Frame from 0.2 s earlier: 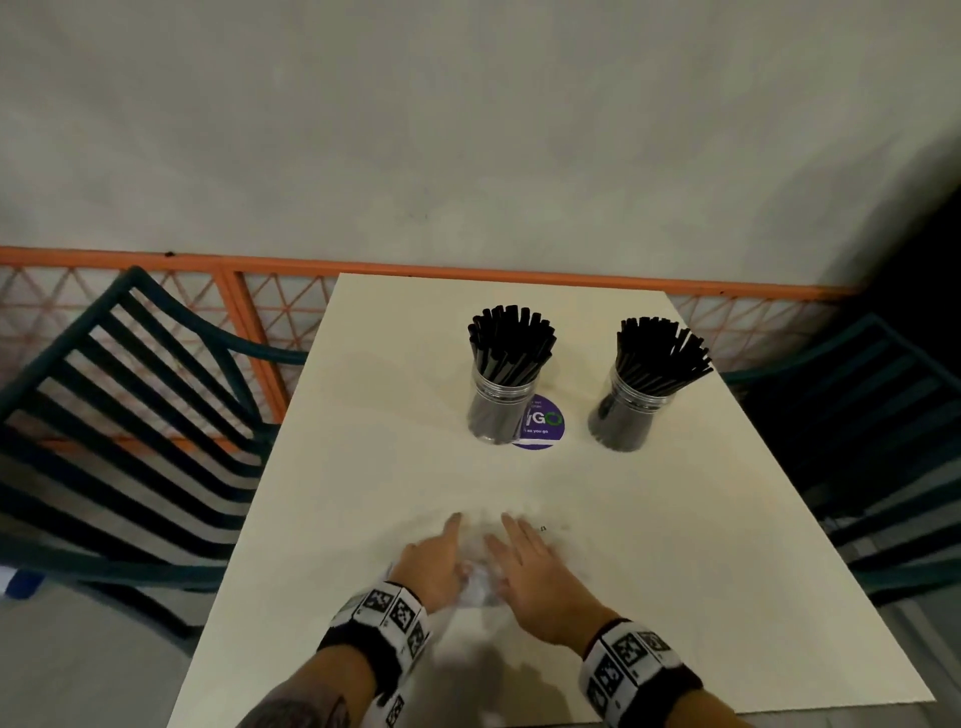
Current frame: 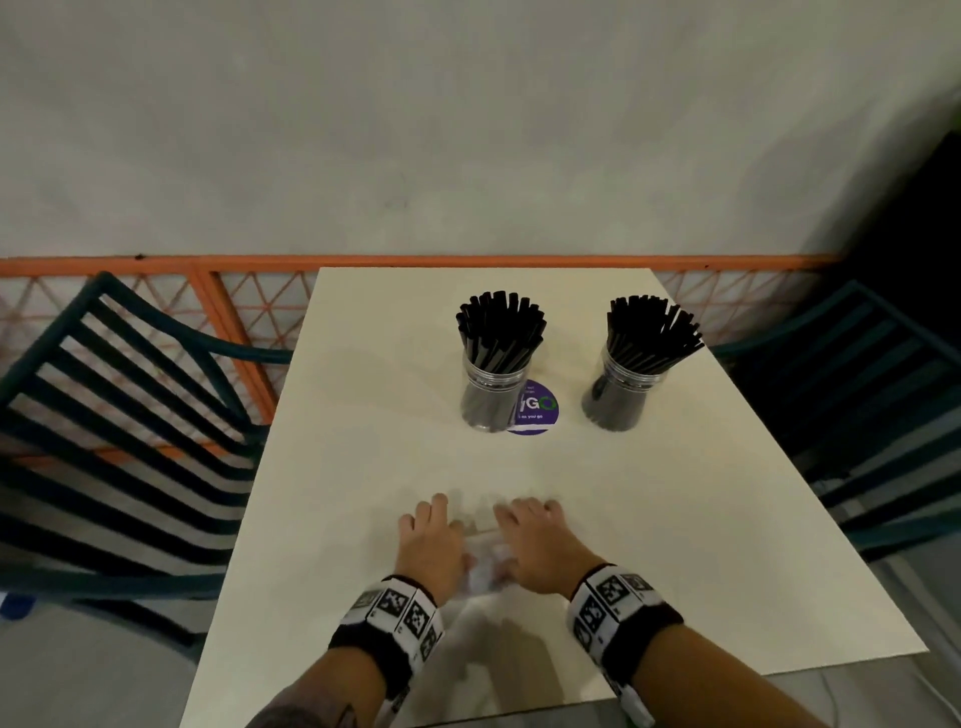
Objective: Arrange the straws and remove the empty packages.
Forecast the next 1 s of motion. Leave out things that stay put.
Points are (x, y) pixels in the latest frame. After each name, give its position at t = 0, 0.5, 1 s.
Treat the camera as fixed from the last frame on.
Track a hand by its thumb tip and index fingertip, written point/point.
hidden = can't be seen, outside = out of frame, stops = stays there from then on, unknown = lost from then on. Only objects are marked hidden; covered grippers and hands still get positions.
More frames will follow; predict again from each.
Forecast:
empty clear plastic straw packaging: (485, 561) (548, 589) (768, 713)
left hand: (463, 549)/(451, 525) (530, 558)/(516, 571) (724, 679)/(737, 689)
right hand: (503, 559)/(505, 511) (567, 599)/(585, 562) outside/(782, 671)

